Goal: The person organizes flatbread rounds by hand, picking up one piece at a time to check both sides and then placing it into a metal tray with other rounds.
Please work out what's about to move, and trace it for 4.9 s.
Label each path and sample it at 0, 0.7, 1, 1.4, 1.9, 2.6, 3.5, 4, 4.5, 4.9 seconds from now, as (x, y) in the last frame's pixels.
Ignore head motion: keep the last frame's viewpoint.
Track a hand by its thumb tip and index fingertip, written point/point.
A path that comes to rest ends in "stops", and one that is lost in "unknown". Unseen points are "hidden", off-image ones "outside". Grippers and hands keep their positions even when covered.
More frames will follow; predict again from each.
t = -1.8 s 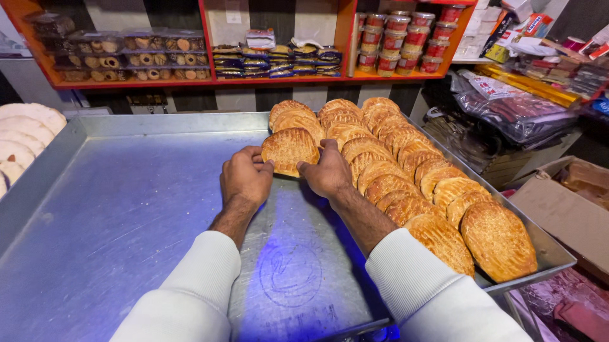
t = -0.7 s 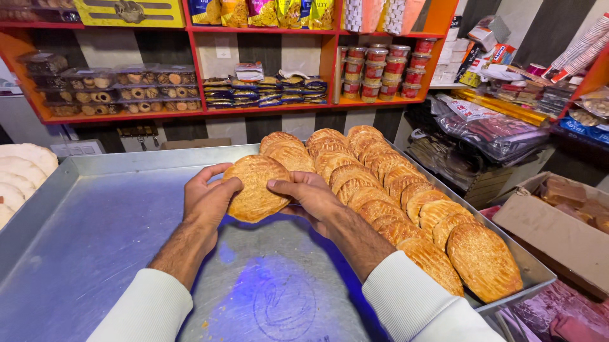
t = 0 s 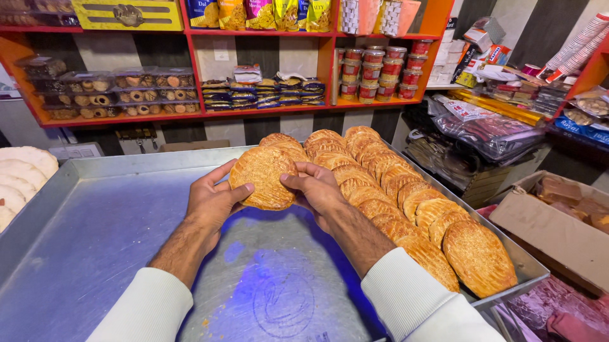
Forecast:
round golden sesame flatbread: (264, 178) (273, 156) (286, 165) (301, 219) (312, 271) (385, 326) outside hidden hidden hidden
left hand: (255, 188)/(237, 160) (263, 166)/(246, 137) (273, 178)/(252, 137) (281, 240)/(252, 179) (286, 289)/(250, 229) (345, 326)/(329, 260) unknown
right hand: (277, 179)/(281, 171) (290, 158)/(294, 147) (306, 166)/(312, 146) (326, 231)/(339, 194) (341, 294)/(349, 262) outside/(418, 312) unknown

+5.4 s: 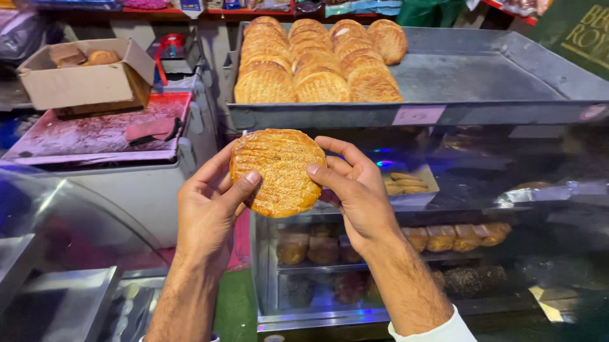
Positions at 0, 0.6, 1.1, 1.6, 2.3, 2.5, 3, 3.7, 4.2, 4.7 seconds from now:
round golden sesame flatbread: (278, 173) (418, 130) (474, 85) (459, 34) (409, 37) (394, 47) stops
left hand: (258, 177)/(243, 140) (422, 107)/(405, 85) (462, 79)/(445, 57) (447, 23)/outside (423, 47)/(407, 29) (411, 77)/(403, 50) (407, 72)/(399, 53) (411, 71)/(402, 53) stops
right hand: (309, 168)/(313, 142) (444, 125)/(427, 113) (495, 87)/(483, 82) (480, 38)/(474, 36) (408, 53)/(409, 46) (401, 56)/(402, 51) (399, 55)/(398, 52) (402, 51)/(402, 54) (408, 42)/(409, 44) (402, 52)/(407, 51)

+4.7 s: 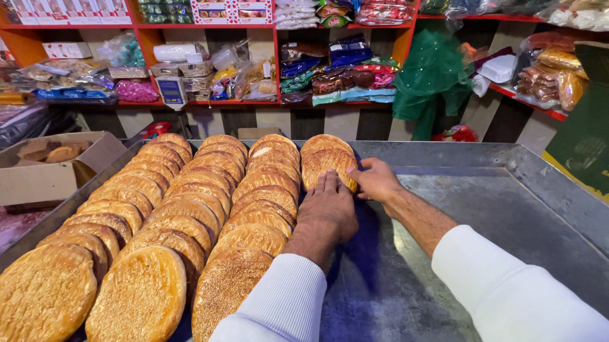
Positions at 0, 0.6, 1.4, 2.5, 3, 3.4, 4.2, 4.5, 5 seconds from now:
left hand: (344, 213)/(337, 179) (349, 215)/(335, 179) (367, 204)/(367, 183) (338, 296)/(329, 317) outside/(314, 327) outside outside unknown
right hand: (346, 170)/(360, 165) (353, 169)/(360, 171) (377, 175)/(372, 177) (403, 289)/(424, 329) (389, 334)/(388, 320) outside outside unknown

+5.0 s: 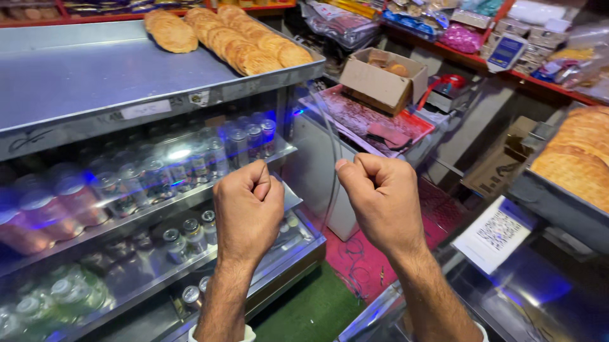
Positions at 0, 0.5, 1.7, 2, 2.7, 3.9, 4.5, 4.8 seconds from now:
round golden sesame flatbread: (175, 35) (175, 35) (175, 35) (175, 35) (176, 43) (170, 40) (156, 27) (161, 28)
left hand: (269, 182)/(257, 206) (195, 151)/(193, 156) (163, 19)/(167, 19) (160, 32)/(158, 28) (164, 55)/(158, 51) (162, 55)/(146, 44) (137, 19)/(122, 15) (149, 18)/(136, 16)
right hand: (342, 166)/(362, 199) (251, 130)/(265, 138) (196, 35)/(195, 32) (181, 42)/(188, 35) (188, 54)/(193, 52) (183, 43)/(186, 50) (167, 23)/(174, 32) (170, 21)/(176, 26)

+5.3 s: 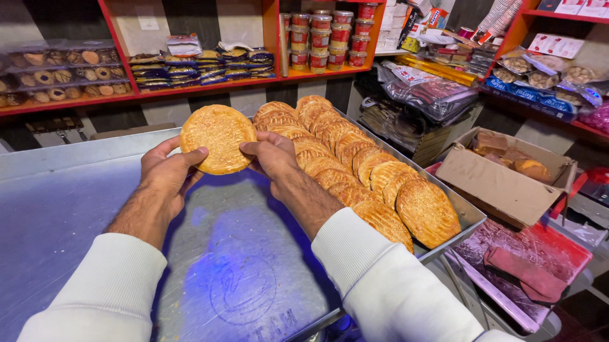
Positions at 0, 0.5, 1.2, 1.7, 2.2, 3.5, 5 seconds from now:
round golden sesame flatbread: (218, 139) (215, 146) (210, 100) (226, 159) (268, 176) outside hidden
left hand: (208, 149)/(189, 135) (198, 140)/(187, 132) (191, 91)/(179, 80) (202, 154)/(187, 129) (259, 194)/(236, 151) outside/(273, 331) unknown
right hand: (240, 144)/(246, 137) (237, 145)/(242, 137) (240, 100)/(245, 84) (259, 155)/(266, 128) (304, 171)/(307, 145) outside/(414, 334) unknown

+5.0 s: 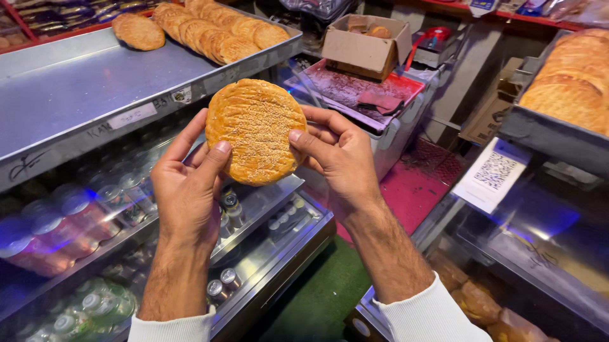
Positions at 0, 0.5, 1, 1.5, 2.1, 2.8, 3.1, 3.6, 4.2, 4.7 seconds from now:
round golden sesame flatbread: (256, 131) (446, 132) outside outside outside outside outside outside outside outside
left hand: (230, 142)/(207, 110) (413, 119)/(399, 94) outside outside outside outside outside outside outside outside
right hand: (288, 132)/(298, 109) (487, 149)/(487, 130) outside outside outside outside outside outside outside outside

